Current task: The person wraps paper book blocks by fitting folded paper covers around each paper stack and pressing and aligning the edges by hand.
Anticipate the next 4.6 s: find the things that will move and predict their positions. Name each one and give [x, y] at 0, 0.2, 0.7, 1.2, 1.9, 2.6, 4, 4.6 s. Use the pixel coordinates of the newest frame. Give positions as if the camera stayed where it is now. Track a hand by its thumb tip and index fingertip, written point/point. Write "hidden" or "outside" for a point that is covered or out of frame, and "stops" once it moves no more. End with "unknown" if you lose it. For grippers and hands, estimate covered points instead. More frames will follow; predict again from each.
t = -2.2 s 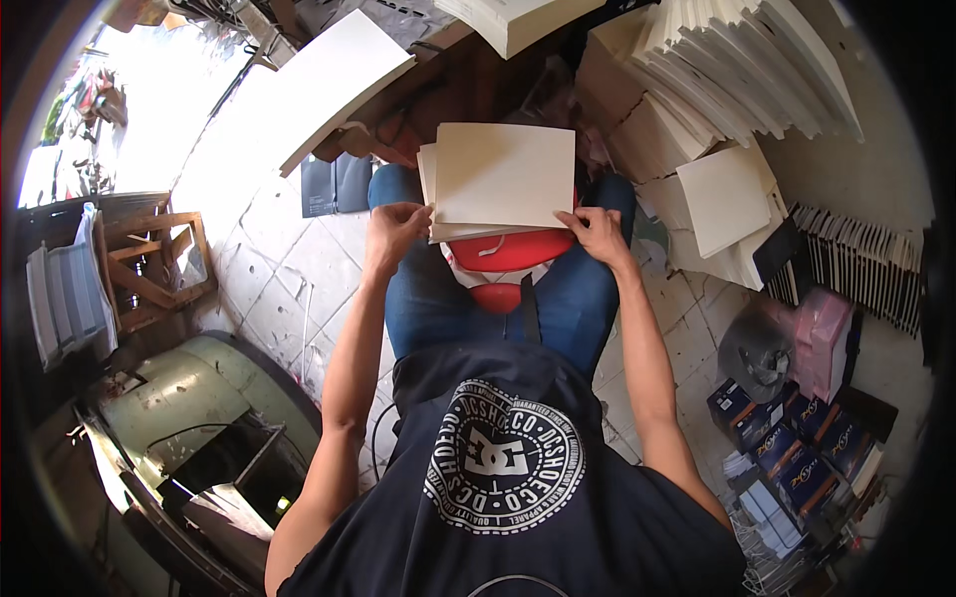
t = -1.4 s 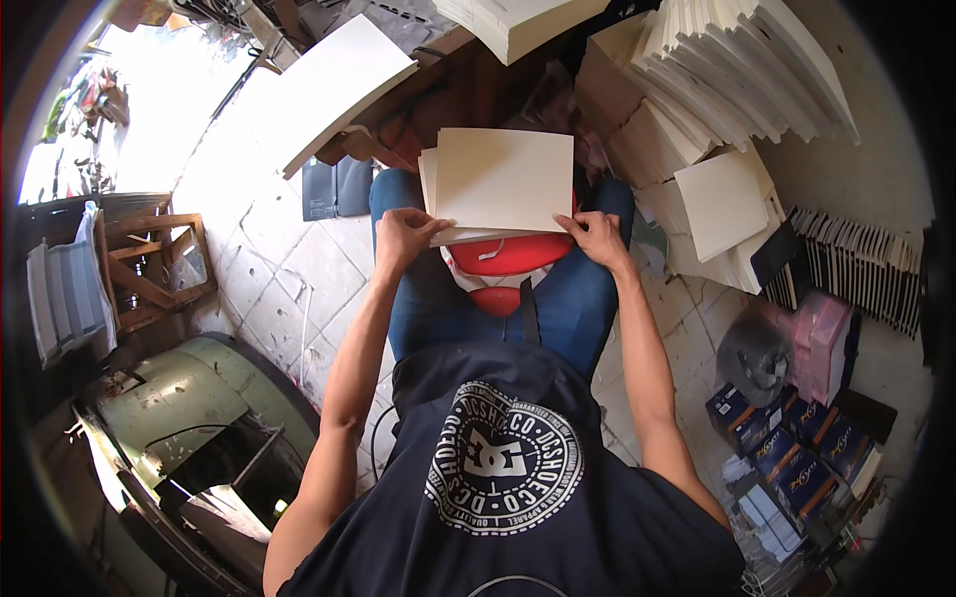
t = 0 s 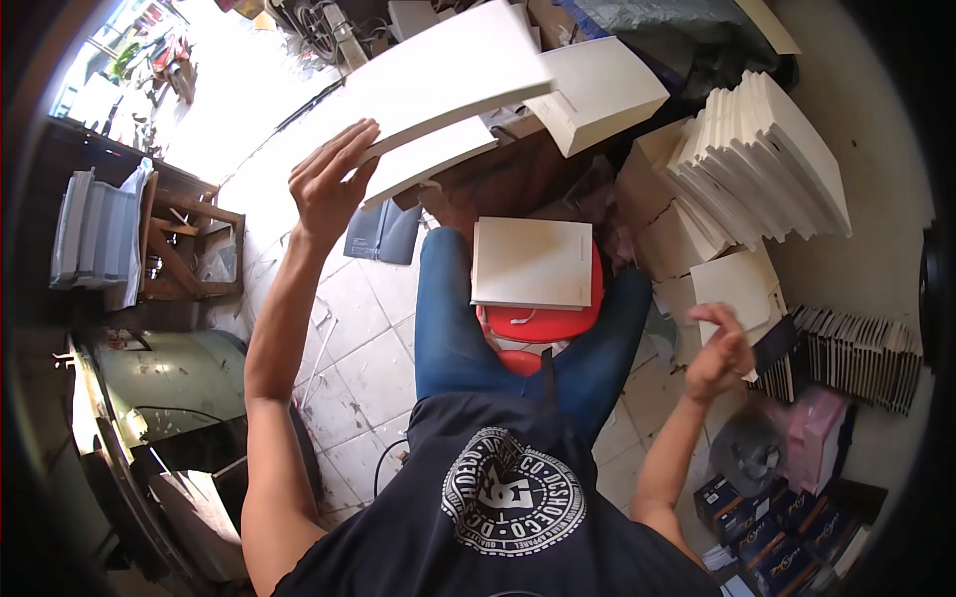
cream paper book block with cover sheet: [441, 78] [423, 126] stops
folded cream cover sheet: [732, 291] [732, 291] [728, 301] [731, 296] [728, 291] [567, 352] [752, 326] [593, 241]
left hand: [383, 157]/[386, 135] [385, 180]/[389, 162] [446, 460]/[483, 446] [511, 517]/[552, 508] [592, 438]/[596, 400] [563, 335]/[574, 319] [448, 34]/[425, 9] [487, 291]/[470, 286]
right hand: [726, 343]/[709, 306] [708, 340]/[691, 325] [718, 300]/[756, 281] [697, 299]/[724, 271] [715, 285]/[726, 277] [623, 319]/[632, 287] [787, 433]/[795, 399] [632, 292]/[633, 283]

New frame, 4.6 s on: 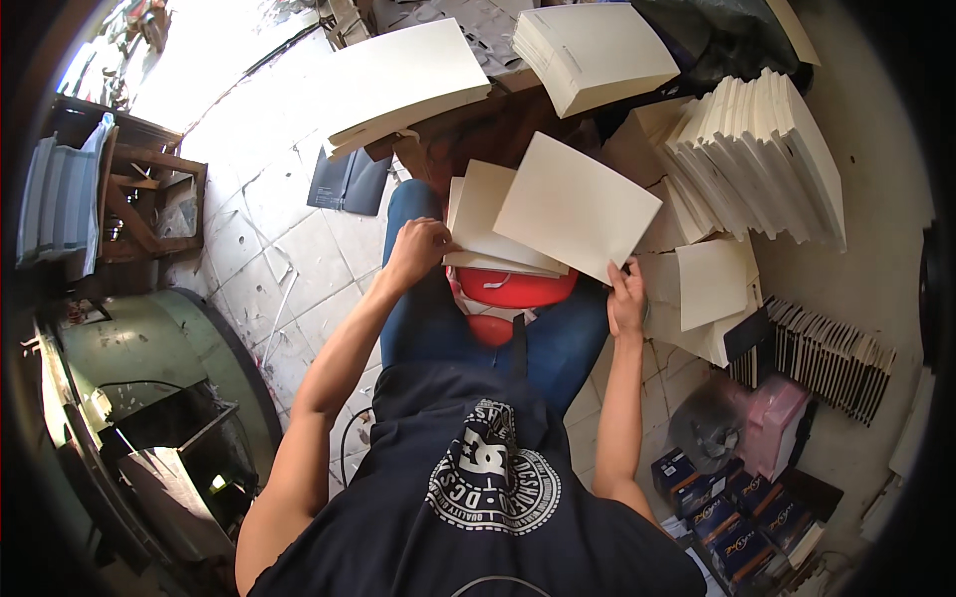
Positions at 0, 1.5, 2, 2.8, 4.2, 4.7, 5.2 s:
cream paper book block: [493, 216] [510, 226] [509, 227] [508, 215] [500, 228] [505, 225] hidden
folded cream cover sheet: [577, 207] [522, 215] [522, 215] [559, 210] [525, 214] stops
left hand: [459, 251]/[442, 244] [450, 245]/[444, 241] [455, 243]/[442, 243] [479, 261]/[455, 204] [444, 244]/[443, 238] stops
right hand: [613, 264]/[615, 256] [561, 254]/[562, 249] [560, 254]/[562, 249] [582, 275]/[576, 259] [568, 258]/[570, 259] stops

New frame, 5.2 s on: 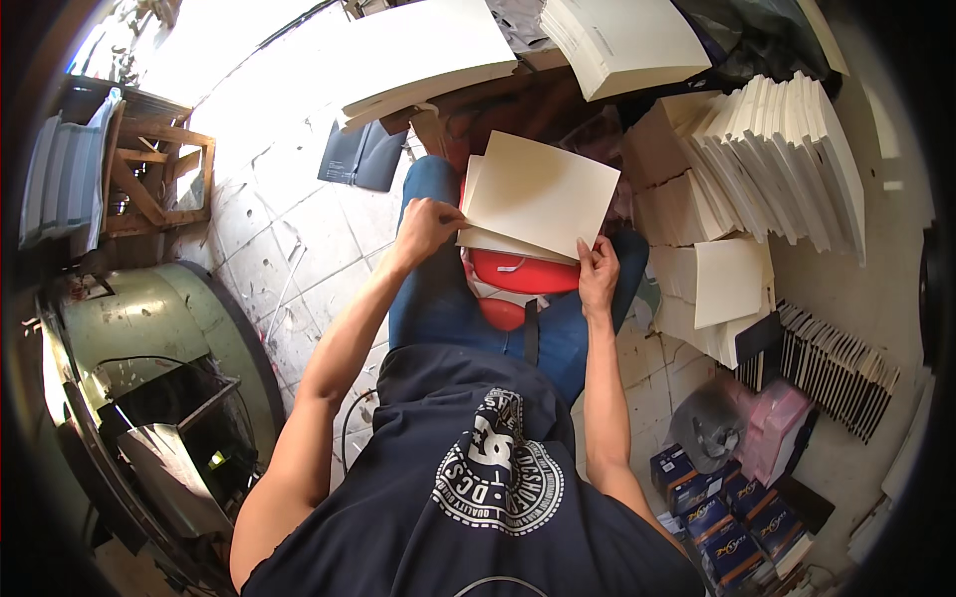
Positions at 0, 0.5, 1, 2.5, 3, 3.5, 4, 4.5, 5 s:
cream paper book block: hidden hidden hidden hidden hidden hidden [546, 202] [552, 176] [554, 190]
left hand: [465, 223]/[461, 215] [464, 223]/[461, 216] [464, 223]/[461, 217] [470, 219]/[454, 222] [469, 218]/[455, 223] [469, 217]/[455, 222] [483, 215]/[475, 227] [497, 198]/[485, 188] [490, 201]/[468, 170]
right hand: [580, 241]/[582, 241] [581, 241]/[583, 245] [578, 241]/[581, 246] [578, 243]/[586, 250] [571, 245]/[589, 241] [502, 278]/[545, 237] [520, 243]/[555, 211] [569, 256]/[564, 256] [700, 280]/[720, 274]

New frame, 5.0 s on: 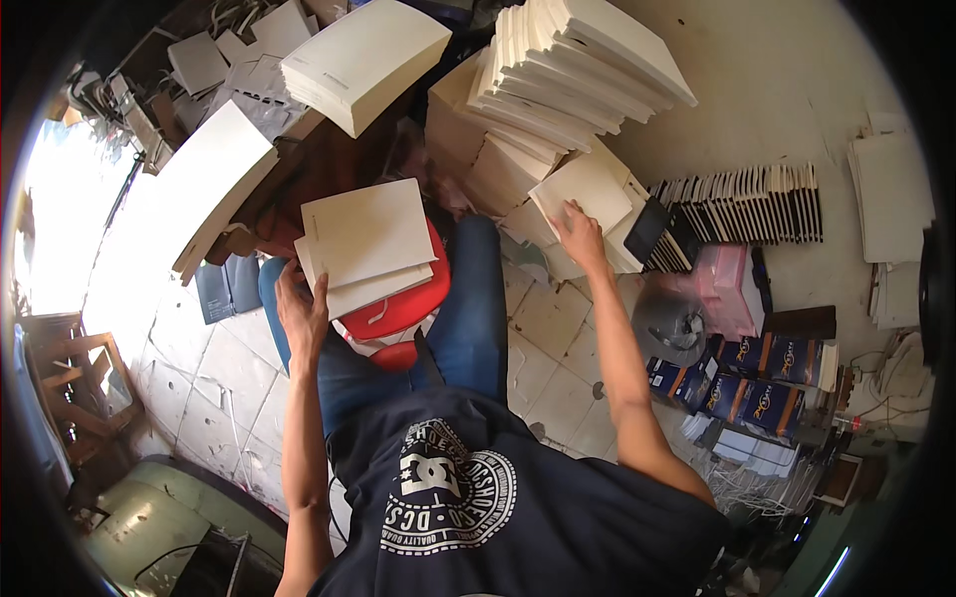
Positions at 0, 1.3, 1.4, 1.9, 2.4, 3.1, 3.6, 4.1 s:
cream paper book block: [367, 231] [331, 247] [331, 247] [331, 247] [331, 247] hidden hidden hidden
folded cream cover sheet: [581, 197] [373, 354] [371, 356] [565, 205] [424, 197] [364, 230] stops
left hand: [322, 275]/[292, 260] [436, 304]/[427, 280] [431, 302]/[421, 279] [152, 89]/[127, 86] [309, 289]/[303, 283] [314, 254]/[310, 264] [309, 248]/[300, 259] [309, 249]/[301, 261]
right hand: [551, 218]/[567, 199] [441, 290]/[438, 294] [439, 289]/[440, 298] [639, 302]/[627, 293] [491, 229]/[489, 222] [426, 232]/[434, 237] [416, 236]/[425, 239] [415, 238]/[425, 241]

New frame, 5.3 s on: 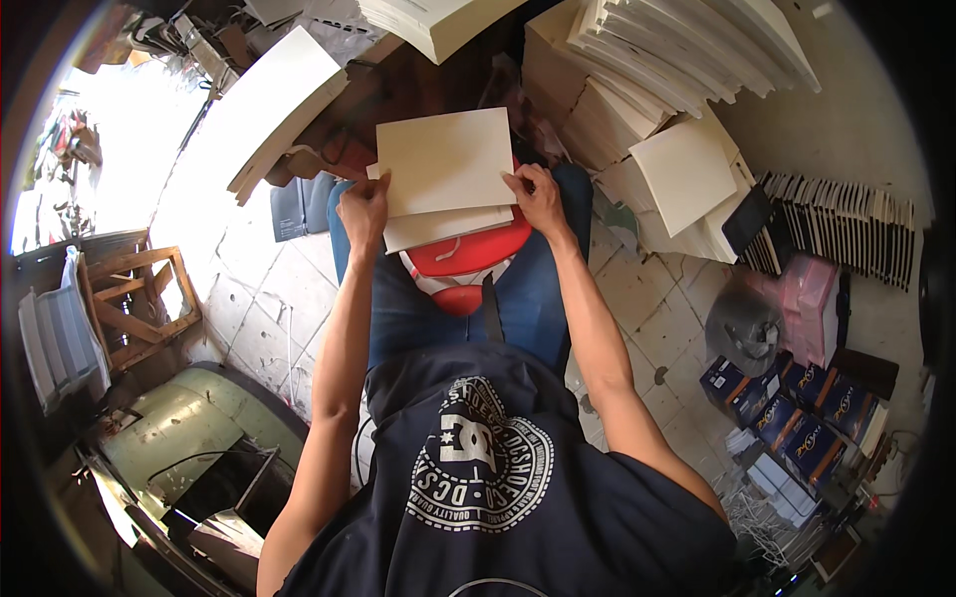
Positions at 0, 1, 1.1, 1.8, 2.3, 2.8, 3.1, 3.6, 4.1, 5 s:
left hand: [387, 176]/[380, 186] [390, 175]/[382, 186] [390, 175]/[382, 186] [391, 175]/[384, 186] [381, 203]/[375, 200] [394, 217]/[389, 217] [395, 217]/[390, 216] [397, 220]/[389, 216] [494, 250]/[453, 198] [394, 256]/[401, 230]
right hand: [506, 177]/[516, 184] [507, 178]/[520, 182] [506, 181]/[520, 186] [503, 195]/[524, 204] [504, 195]/[522, 201] [504, 195]/[523, 201] [503, 195]/[522, 200] [504, 196]/[523, 199] [505, 196]/[529, 201] [501, 260]/[507, 213]

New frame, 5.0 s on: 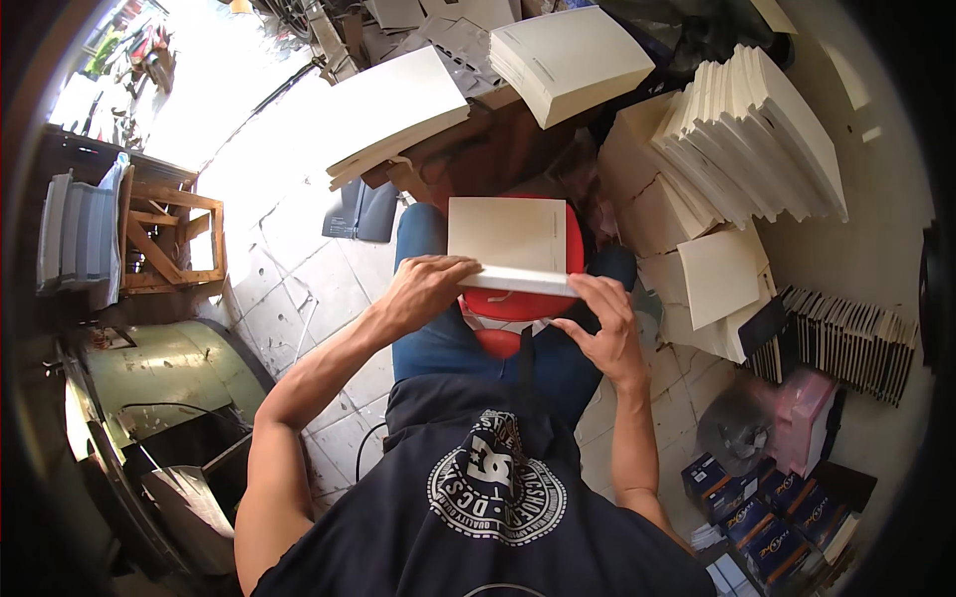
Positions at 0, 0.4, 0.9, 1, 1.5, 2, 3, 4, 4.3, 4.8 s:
cream paper book block: [515, 279] [501, 313] [503, 294] [435, 178] [373, 113] [382, 112] stops
folded cream cover sheet: [720, 275] [720, 275] [720, 275] [720, 275] [720, 275] [714, 283] [510, 307] [606, 320] [583, 217] [525, 227]
left hand: [462, 285]/[476, 264] [441, 325]/[457, 299] [446, 303]/[456, 282] [374, 225]/[379, 186] [397, 155]/[391, 126] [304, 255]/[281, 235] [585, 292]/[596, 264] [469, 250]/[448, 228] [458, 276]/[447, 268] [456, 266]/[454, 263]
right hand: [559, 314]/[575, 276] [541, 326]/[554, 306] [633, 310]/[622, 312] [646, 307]/[631, 308] [657, 296]/[664, 291] [726, 239]/[756, 229] [605, 282]/[595, 273] [660, 356]/[663, 346] [624, 278]/[627, 267] [572, 264]/[574, 259]

